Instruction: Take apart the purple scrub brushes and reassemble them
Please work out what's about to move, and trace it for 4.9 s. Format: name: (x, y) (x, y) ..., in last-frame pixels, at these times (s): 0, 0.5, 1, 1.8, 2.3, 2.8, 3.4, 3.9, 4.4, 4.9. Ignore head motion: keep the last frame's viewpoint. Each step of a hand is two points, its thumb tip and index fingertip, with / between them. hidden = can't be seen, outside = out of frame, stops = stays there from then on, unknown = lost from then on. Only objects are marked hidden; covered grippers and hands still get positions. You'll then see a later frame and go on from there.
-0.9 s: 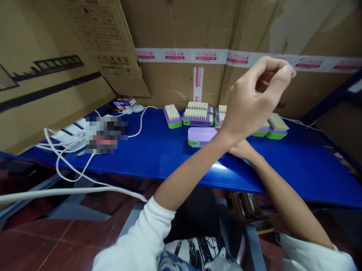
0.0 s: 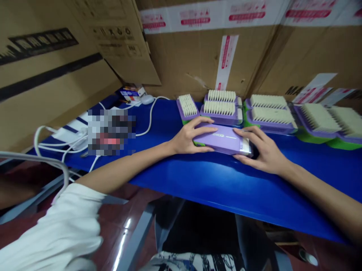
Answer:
purple scrub brush: (222, 140) (224, 136) (224, 133) (219, 131) (217, 130) (224, 140) (225, 143) (225, 146) (215, 133) (211, 125)
clear plastic cap: (247, 145) (256, 145) (253, 144) (249, 144) (263, 149) (266, 156) (278, 158) (290, 159) (257, 154) (257, 154)
small white roller with green end: (244, 145) (252, 141) (251, 141) (247, 140) (242, 134) (251, 148) (255, 146) (259, 144) (270, 132) (264, 144)
green plastic end piece with spring: (199, 143) (205, 142) (206, 138) (204, 137) (198, 134) (202, 138) hidden hidden (196, 131) (208, 140)
left hand: (212, 151)/(219, 128) (215, 152)/(219, 128) (185, 108)/(182, 101) (204, 135)/(208, 109) (206, 139)/(210, 120) (209, 147)/(224, 126) (235, 150)/(244, 149) (242, 149)/(256, 137) (214, 136)/(213, 124) (204, 114)/(207, 119)
right hand: (233, 155)/(231, 127) (241, 151)/(236, 127) (244, 147)/(239, 124) (239, 146)/(235, 124) (249, 155)/(244, 128) (244, 147)/(240, 132) (237, 154)/(237, 146) (246, 149)/(242, 138) (260, 134)/(261, 126) (261, 132)/(264, 139)

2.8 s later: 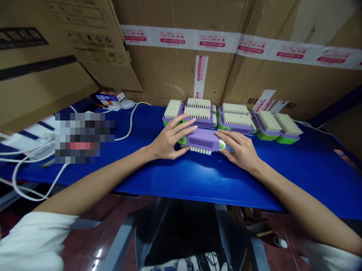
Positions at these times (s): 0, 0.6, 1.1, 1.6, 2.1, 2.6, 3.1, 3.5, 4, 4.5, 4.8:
purple scrub brush: (201, 141) (203, 143) (205, 145) (192, 134) (188, 128) (200, 128) (193, 135) (197, 136) (200, 137) (157, 97) (146, 102)
clear plastic cap: (229, 148) (235, 148) (241, 148) (220, 146) stops
small white roller with green end: (221, 145) (223, 142) (226, 141) (234, 131) (235, 142) (229, 142) stops
green plastic end piece with spring: (182, 140) hidden hidden (176, 134) (187, 141) (198, 149) (203, 152) (207, 155) (210, 158) (236, 133) (238, 130)
left hand: (189, 148)/(199, 128) (210, 148)/(217, 147) (215, 147)/(225, 136) (192, 137)/(192, 128) (183, 119)/(186, 123) (197, 141)/(189, 120) (203, 155)/(193, 119) (202, 154)/(188, 123) (201, 155)/(190, 125) (152, 94)/(154, 94) (130, 87)/(147, 90)
right hand: (218, 146)/(213, 133) (212, 152)/(213, 145) (218, 146)/(215, 138) (227, 134)/(228, 127) (231, 133)/(235, 139) (197, 160)/(215, 118) (204, 156)/(212, 121) (207, 157)/(209, 125) (211, 160)/(212, 136) (231, 144)/(239, 116) (228, 138)/(240, 113)

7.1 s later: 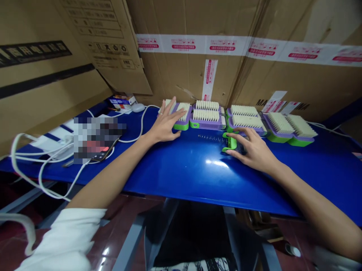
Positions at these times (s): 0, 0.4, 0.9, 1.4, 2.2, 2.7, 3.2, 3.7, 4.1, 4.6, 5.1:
purple scrub brush: (169, 107) (169, 107) (168, 111) (183, 112) stops
purple scrub brush: (183, 116) (177, 130) (180, 146) (180, 146) (195, 151) (212, 155) (210, 157) (215, 156) (214, 156) (216, 163) (220, 161)
small white roller with green end: (306, 153) (306, 153) (306, 153) (306, 153) (306, 153) (306, 153) (306, 153) (306, 153) (306, 153) (306, 153) (279, 146)
left hand: (181, 135)/(189, 116) (173, 115)/(176, 112) (162, 113)/(166, 108) (178, 113)/(176, 107) (192, 161)/(198, 138) (196, 166)/(206, 139) (189, 167)/(199, 147) (198, 164)/(206, 142) (195, 161)/(205, 140) (193, 163)/(209, 145) (194, 161)/(213, 145)
right hand: (226, 151)/(225, 134) (229, 147)/(226, 135) (231, 146)/(227, 135) (228, 147)/(225, 139) (227, 151)/(220, 144) (215, 169)/(206, 148) (216, 170)/(209, 154) (217, 170)/(209, 148) (214, 170)/(209, 149) (311, 130)/(327, 130) (273, 136)/(288, 143)

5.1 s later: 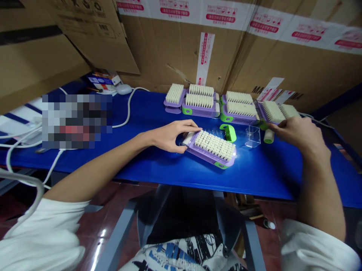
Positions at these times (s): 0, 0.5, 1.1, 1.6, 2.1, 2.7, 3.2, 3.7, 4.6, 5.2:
purple scrub brush: (212, 148) (214, 147) (216, 148) (214, 151) (214, 154) (215, 156) (219, 147) (219, 152) (224, 152) (226, 152)
clear plastic cap: (189, 139) (189, 135) (192, 135) (188, 139) (186, 144) (186, 145) (195, 133) (192, 139) (195, 136) (199, 143)
left hand: (185, 148)/(205, 132) (190, 152)/(206, 128) (196, 143)/(205, 131) (193, 153)/(196, 135) (192, 156)/(193, 137) (195, 157)/(194, 140) (196, 144)/(205, 129) (198, 153)/(200, 136) (200, 155)/(206, 123) (208, 163)/(207, 132)
right hand: (266, 125)/(278, 133) (218, 155)/(215, 126) (215, 157)/(210, 136) (213, 162)/(206, 142) (214, 161)/(206, 143) (217, 159)/(209, 143) (219, 156)/(216, 138) (220, 160)/(215, 142) (225, 145)/(217, 137) (215, 171)/(212, 127)

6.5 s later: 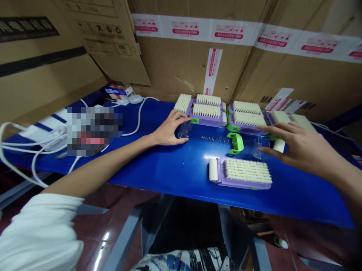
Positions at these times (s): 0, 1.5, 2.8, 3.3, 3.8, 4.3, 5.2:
purple scrub brush: (244, 173) (244, 173) (244, 173) (215, 164) (200, 151) (213, 138) (219, 144)
clear plastic cap: (261, 146) (186, 131) (187, 129) (187, 129) hidden hidden hidden
clear plastic cap: (184, 132) (173, 130) (178, 127) (179, 128) hidden hidden hidden
left hand: (187, 140)/(193, 121) (175, 141)/(184, 117) (183, 135)/(183, 116) (192, 174)/(210, 147) (192, 164)/(201, 135) (204, 151)/(208, 124) (206, 167)/(205, 134)
right hand: (255, 146)/(254, 128) (191, 141)/(185, 120) (256, 182)/(244, 146) (226, 179)/(225, 151) (206, 167)/(205, 140) (223, 154)/(217, 137) (232, 159)/(229, 136)

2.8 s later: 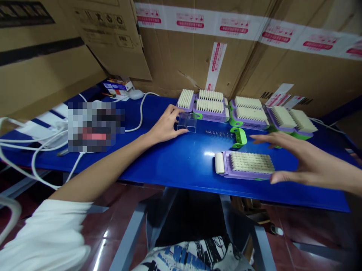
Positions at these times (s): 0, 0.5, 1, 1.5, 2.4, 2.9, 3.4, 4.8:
purple scrub brush: (248, 165) (220, 157) (206, 145) (218, 132) (225, 137) (221, 140) (221, 136) (223, 136)
left hand: (187, 131)/(186, 111) (198, 167)/(216, 141) (199, 157)/(207, 128) (211, 144)/(216, 117) (214, 160)/(214, 127) (208, 164)/(212, 128) (210, 160)/(211, 124) (215, 160)/(211, 126)
right hand: (262, 172)/(250, 138) (231, 171)/(229, 144) (212, 160)/(210, 134) (228, 147)/(221, 131) (237, 151)/(238, 128) (235, 156)/(237, 139) (225, 162)/(246, 117) (226, 158)/(235, 126)

